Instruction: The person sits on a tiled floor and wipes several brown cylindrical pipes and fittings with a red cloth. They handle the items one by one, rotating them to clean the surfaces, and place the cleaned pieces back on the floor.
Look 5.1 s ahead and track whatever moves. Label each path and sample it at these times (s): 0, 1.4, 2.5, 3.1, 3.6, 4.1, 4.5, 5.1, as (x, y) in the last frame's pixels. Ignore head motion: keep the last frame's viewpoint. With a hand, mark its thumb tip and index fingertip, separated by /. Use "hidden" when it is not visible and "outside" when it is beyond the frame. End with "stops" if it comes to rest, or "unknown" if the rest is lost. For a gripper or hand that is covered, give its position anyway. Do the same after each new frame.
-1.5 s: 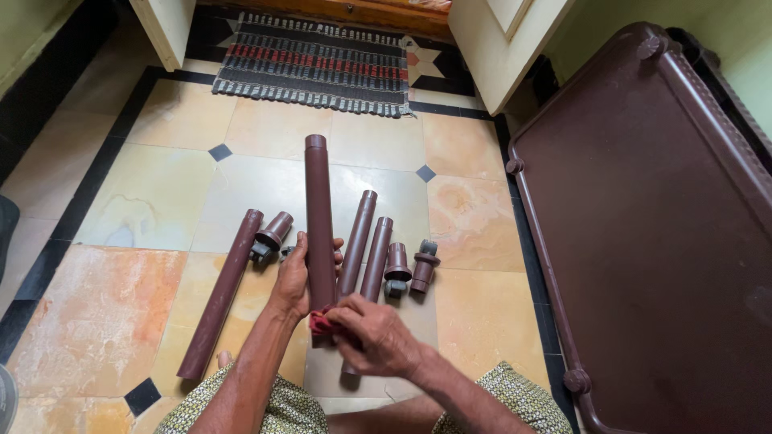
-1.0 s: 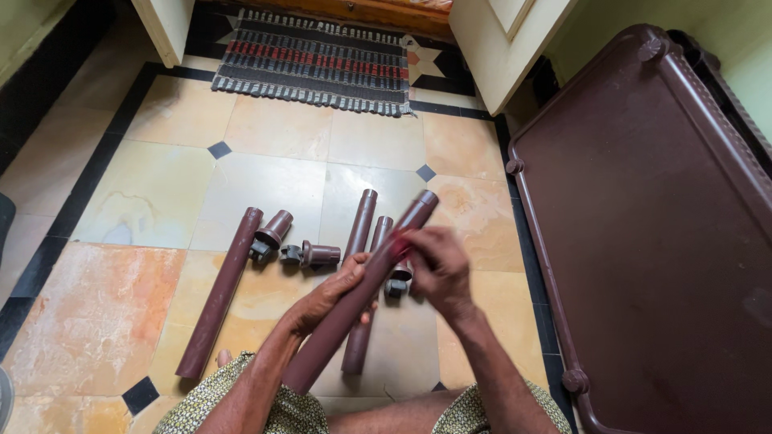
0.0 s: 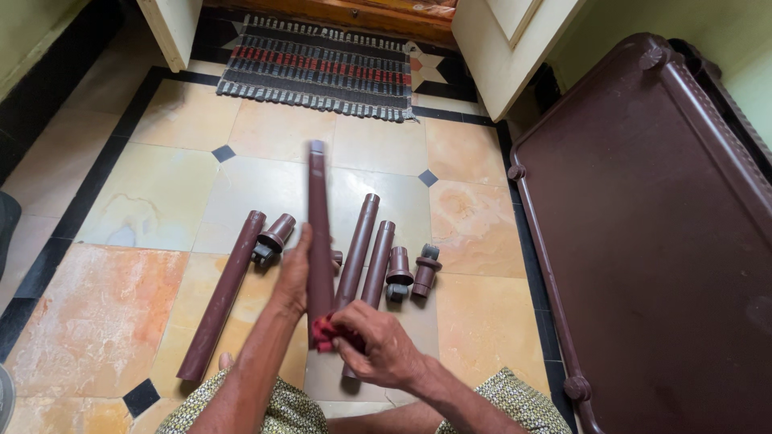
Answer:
brown plastic pipe: (320, 244) (281, 228) (296, 212) (280, 204) (283, 212) (287, 199) (283, 198) (294, 200)
red cloth: (324, 333) hidden (367, 334) (361, 327) (361, 331) (373, 323) (373, 322) (373, 291)
left hand: (305, 223)/(331, 241) (297, 223)/(298, 218) (308, 229)/(303, 211) (306, 231)/(298, 206) (308, 234)/(304, 228) (306, 235)/(299, 208) (303, 235)/(295, 200) (280, 224)/(300, 211)
right hand: (339, 338)/(335, 325) (359, 296)/(362, 283) (357, 302)/(354, 294) (352, 308)/(345, 290) (353, 311)/(346, 292) (368, 295)/(359, 285) (366, 297)/(355, 281) (374, 303)/(356, 274)

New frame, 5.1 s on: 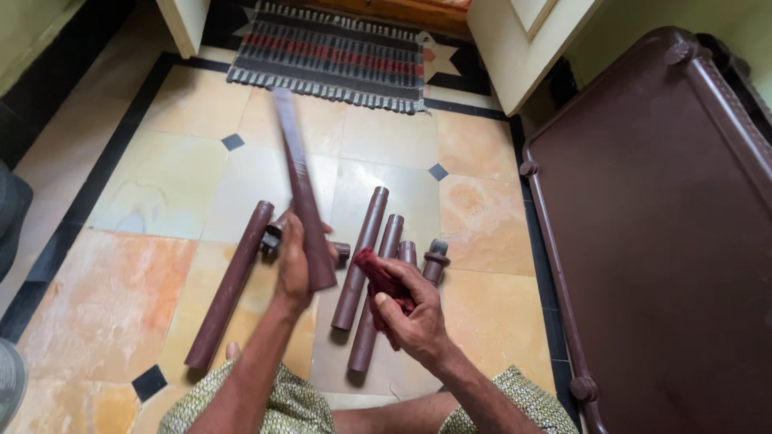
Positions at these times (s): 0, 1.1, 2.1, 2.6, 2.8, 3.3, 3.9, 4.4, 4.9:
brown plastic pipe: (303, 193) (413, 278) (338, 190) (386, 222) (409, 250) (441, 276) (380, 235) (340, 207) (202, 213)
red cloth: (381, 287) (490, 247) (375, 328) (390, 258) (450, 222) (529, 257) (385, 303) (362, 337) (394, 314)
left hand: (288, 217)/(308, 204) (372, 310)/(397, 276) (323, 237)/(345, 225) (370, 272)/(357, 231) (359, 293)/(370, 250) (370, 316)/(391, 273) (358, 260)/(363, 253) (339, 251)/(328, 236) (205, 253)/(185, 235)
right hand: (381, 300)/(365, 269) (499, 226)/(492, 206) (362, 308)/(355, 314) (392, 269)/(390, 246) (455, 229)/(455, 213) (531, 239)/(508, 238) (385, 279)/(377, 271) (352, 313)/(338, 326) (392, 293)/(372, 299)

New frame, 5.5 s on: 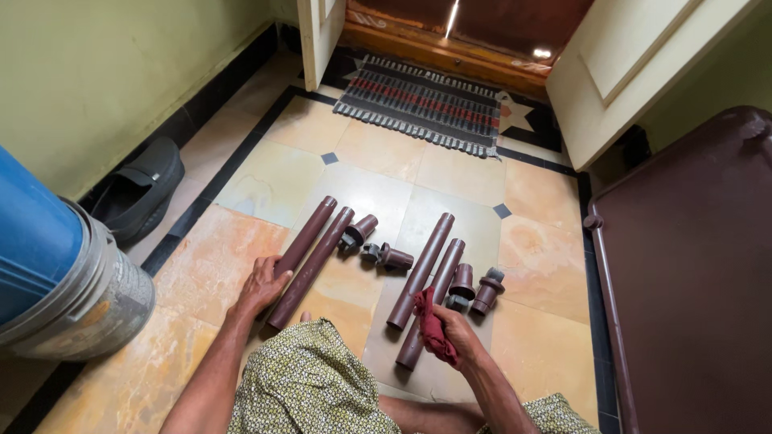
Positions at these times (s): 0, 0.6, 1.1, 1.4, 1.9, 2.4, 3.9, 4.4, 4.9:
brown plastic pipe: (421, 270) (421, 270) (421, 270) (421, 270) (421, 270) (421, 270) (421, 270) (423, 261) (440, 245)
red cloth: (433, 327) (409, 283) (324, 278) (332, 271) (337, 275) (338, 275) (369, 298) (471, 288) (486, 275)
left hand: (288, 273)/(278, 258) (298, 273)/(285, 255) (311, 283)/(295, 245) (315, 278)/(298, 246) (316, 275)/(299, 241) (317, 271)/(298, 237) (379, 236)/(376, 217) (420, 290)/(409, 273) (430, 260)/(425, 243)
right hand: (430, 301)/(417, 310) (408, 263)/(398, 273) (329, 266)/(324, 269) (338, 260)/(334, 261) (343, 263)/(337, 267) (344, 263)/(338, 268) (371, 276)/(365, 286) (484, 274)/(474, 278) (502, 260)/(488, 252)

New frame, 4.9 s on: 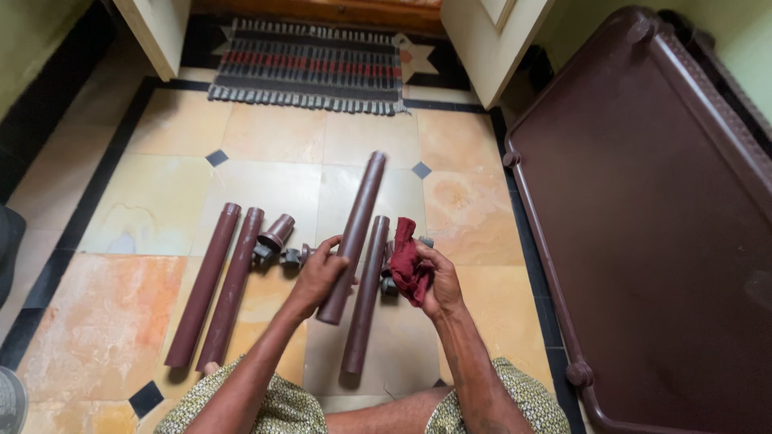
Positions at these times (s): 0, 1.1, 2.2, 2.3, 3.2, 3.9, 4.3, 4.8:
brown plastic pipe: (353, 237) (380, 279) (380, 282) (375, 281) (367, 284) (372, 290) (360, 278) (371, 299)
red cloth: (408, 262) (431, 183) (437, 226) (428, 210) (434, 230) (456, 218) (397, 209) (434, 233)
left hand: (344, 260)/(339, 237) (374, 293)/(378, 256) (369, 275)/(387, 269) (365, 269)/(382, 278) (363, 277)/(372, 260) (374, 292)/(377, 265) (371, 285)/(358, 250) (360, 279)/(382, 300)
right hand: (420, 241)/(405, 234) (434, 196)/(432, 174) (440, 204)/(446, 181) (422, 210)/(436, 186) (444, 206)/(429, 199) (448, 212)/(457, 205) (393, 232)/(397, 205) (456, 213)/(416, 198)

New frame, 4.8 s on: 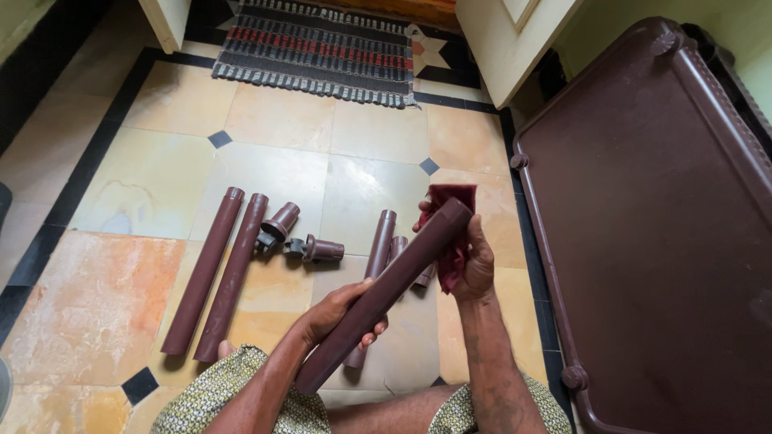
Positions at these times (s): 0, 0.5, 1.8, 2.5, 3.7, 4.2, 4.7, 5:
brown plastic pipe: (380, 297) (389, 274) (380, 276) (385, 300) (380, 296) (386, 282) (395, 273) (394, 273)
left hand: (371, 276)/(391, 299) (379, 286)/(386, 263) (363, 279)/(372, 289) (367, 283)/(385, 315) (363, 282)/(374, 314) (375, 299)/(383, 287) (381, 303)/(371, 265) (377, 297)/(379, 273)
right hand: (478, 216)/(437, 198) (466, 214)/(447, 204) (464, 227)/(441, 216) (469, 234)/(442, 218) (463, 225)/(443, 214) (455, 227)/(442, 219) stops

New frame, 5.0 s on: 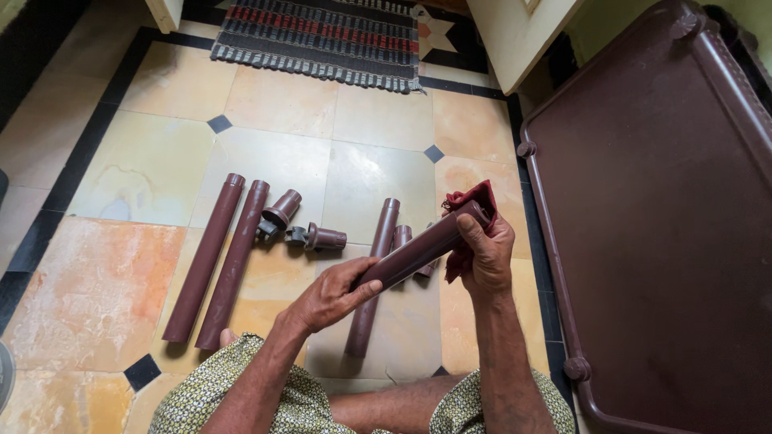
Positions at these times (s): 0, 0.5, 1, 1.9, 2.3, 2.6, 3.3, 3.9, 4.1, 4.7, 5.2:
brown plastic pipe: (401, 264) (402, 258) (409, 251) (406, 247) (407, 246) (407, 244) (414, 243) (412, 244) (411, 245) (390, 236) (384, 245)
red cloth: (470, 224) (467, 223) (475, 225) (474, 225) (477, 225) (474, 225) (481, 225) (482, 225) (479, 225) (437, 203) (408, 207)
left hand: (383, 288)/(385, 263) (380, 289)/(372, 249) (382, 290)/(368, 256) (377, 283)/(367, 252) (373, 283)/(368, 254) (373, 279)/(359, 247) (375, 283)/(365, 243) (367, 281)/(363, 258) (375, 291)/(362, 243) (373, 272)/(367, 252) (379, 275)/(368, 251)
right hand: (465, 217)/(456, 207) (465, 216)/(456, 210) (474, 213)/(464, 205) (475, 211)/(467, 207) (479, 210)/(471, 204) (478, 207)/(471, 202) (490, 204)/(479, 199) (489, 205)/(482, 199) (487, 203)/(479, 197) (417, 217)/(442, 186) (403, 229)/(413, 195)

